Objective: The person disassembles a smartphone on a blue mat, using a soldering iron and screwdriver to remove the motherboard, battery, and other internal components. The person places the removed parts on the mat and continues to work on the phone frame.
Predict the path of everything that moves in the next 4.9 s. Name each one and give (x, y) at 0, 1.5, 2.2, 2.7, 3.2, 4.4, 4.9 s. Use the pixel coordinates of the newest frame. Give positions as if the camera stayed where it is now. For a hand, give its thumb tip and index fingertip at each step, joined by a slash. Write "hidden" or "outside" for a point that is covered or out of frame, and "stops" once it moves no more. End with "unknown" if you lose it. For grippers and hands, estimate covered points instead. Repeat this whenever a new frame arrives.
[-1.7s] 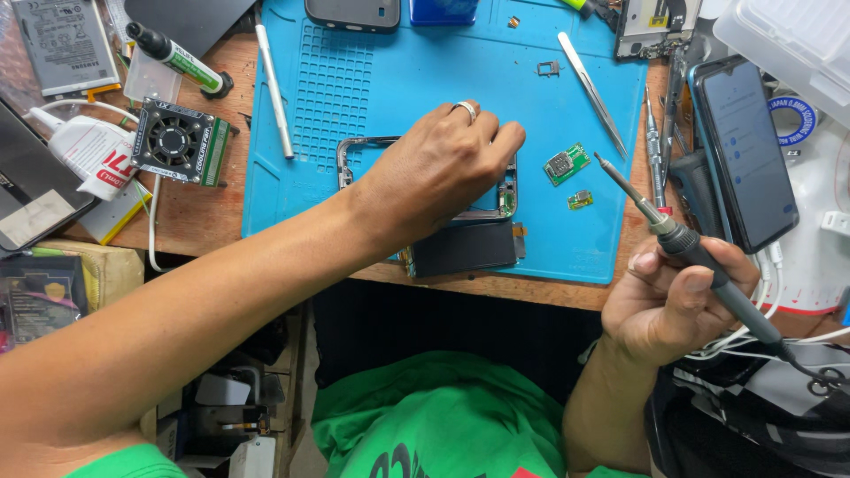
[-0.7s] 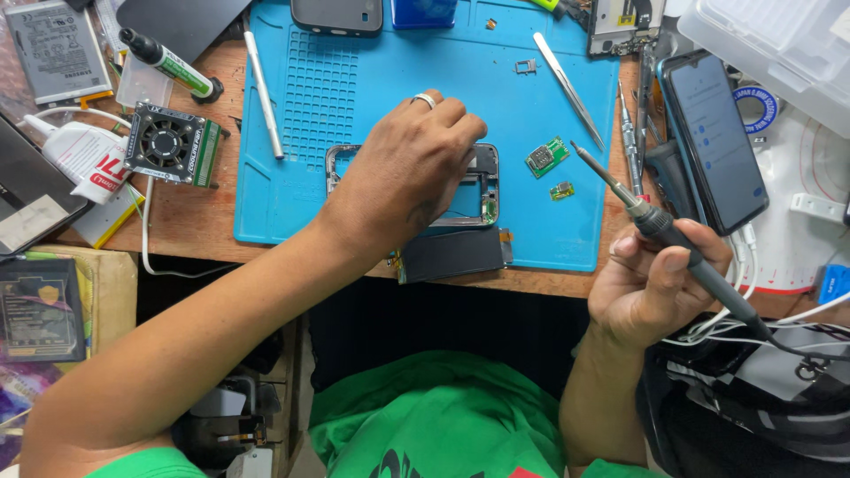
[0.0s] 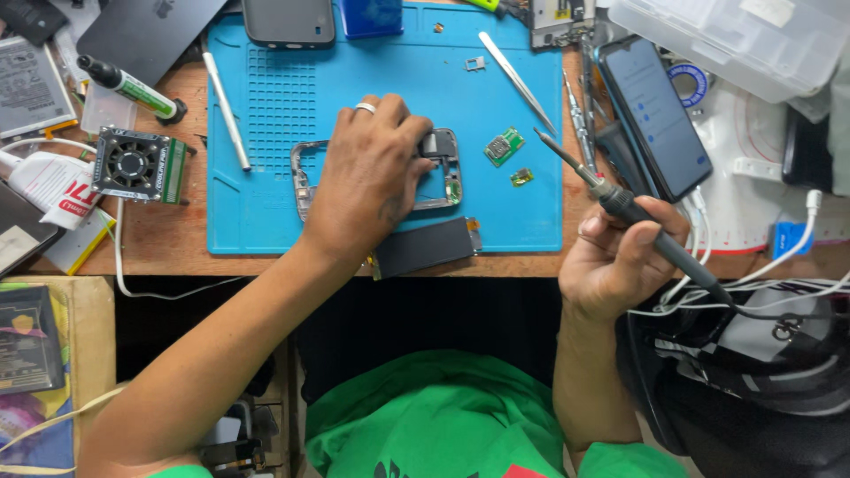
gray soldering iron: (630, 211) (625, 249) outside outside outside outside outside
open smartphone frame: (377, 174) (372, 113) stops
pale green plastic cover: (834, 66) (834, 66) (834, 66) (834, 66) (834, 66) outside outside
left hand: (429, 162)/(422, 136) (504, 256)/(503, 250) (534, 226)/(529, 219) (467, 166)/(456, 158) unknown
right hand: (651, 231)/(643, 210) (641, 275)/(651, 246) outside outside outside outside outside

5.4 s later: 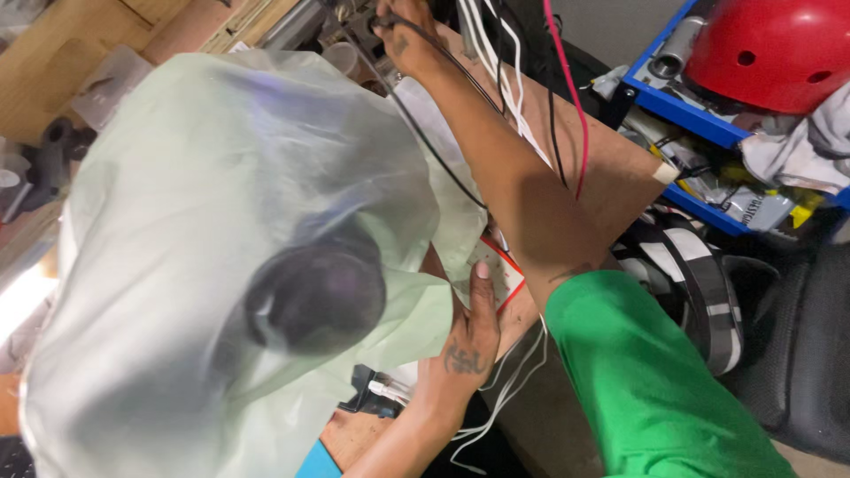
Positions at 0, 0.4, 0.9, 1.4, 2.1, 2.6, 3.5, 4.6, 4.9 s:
pale green plastic cover: (239, 266) (240, 252) (248, 214) (248, 214) hidden hidden hidden hidden hidden
left hand: (485, 274)/(425, 240) (477, 263)/(469, 242) (493, 272)/(460, 216) outside outside outside outside outside outside
right hand: (369, 16)/(377, 5) (367, 47)/(371, 41) (432, 38)/(417, 30) outside outside outside outside outside outside

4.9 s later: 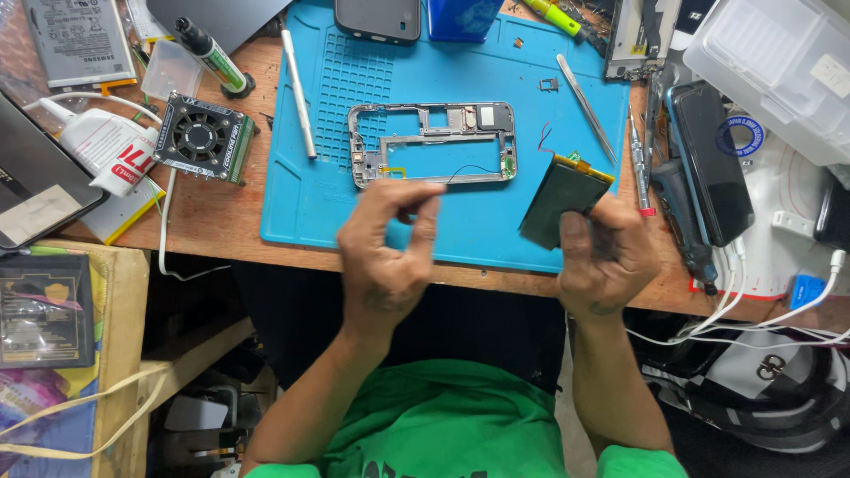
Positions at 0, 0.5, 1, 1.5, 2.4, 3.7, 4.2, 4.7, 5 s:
open smartphone frame: (433, 143) (424, 142) (419, 166) (411, 195) (418, 187) (413, 191) stops
flat black phone battery: (563, 202) (472, 70) stops
red-capped precision screwdriver: (639, 162) (639, 162) (639, 162) (639, 162) (642, 161) (565, 152) (557, 150) (554, 156) (552, 161)
left hand: (436, 202)/(439, 189) (420, 202)/(417, 169) (405, 213)/(405, 196) (395, 204)/(395, 184) (383, 188)/(385, 179) (485, 229)/(463, 167) (486, 229)/(463, 168) (484, 227)/(457, 147) (484, 227)/(456, 142)
right hand: (570, 214)/(582, 199) (486, 77)/(482, 66) (511, 92)/(500, 80) (632, 100)/(633, 84) (639, 197)/(663, 182) (530, 157)/(575, 106) (518, 149)/(559, 109) (515, 147)/(557, 113) (518, 145)/(555, 124)

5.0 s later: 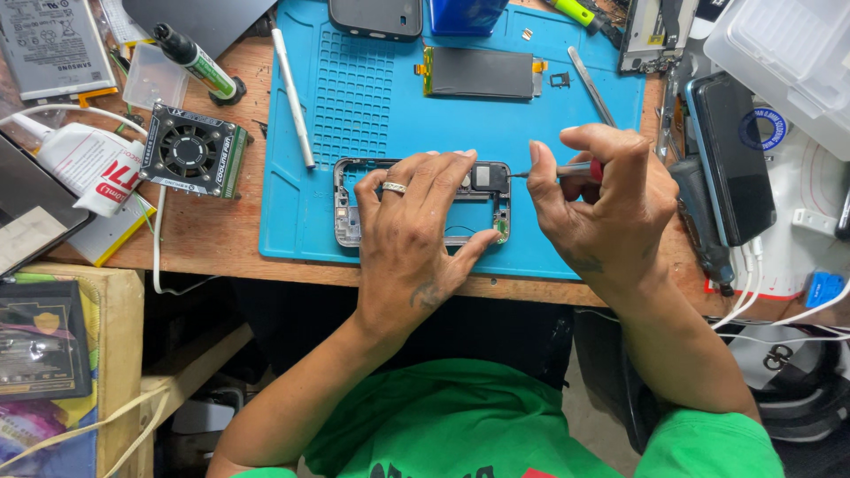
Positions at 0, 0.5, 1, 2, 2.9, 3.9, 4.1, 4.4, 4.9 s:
right hand: (534, 157)/(576, 138) (536, 157)/(582, 136) (537, 154)/(582, 136) (532, 156)/(580, 123) (524, 160)/(583, 122) (523, 164)/(595, 116) stops

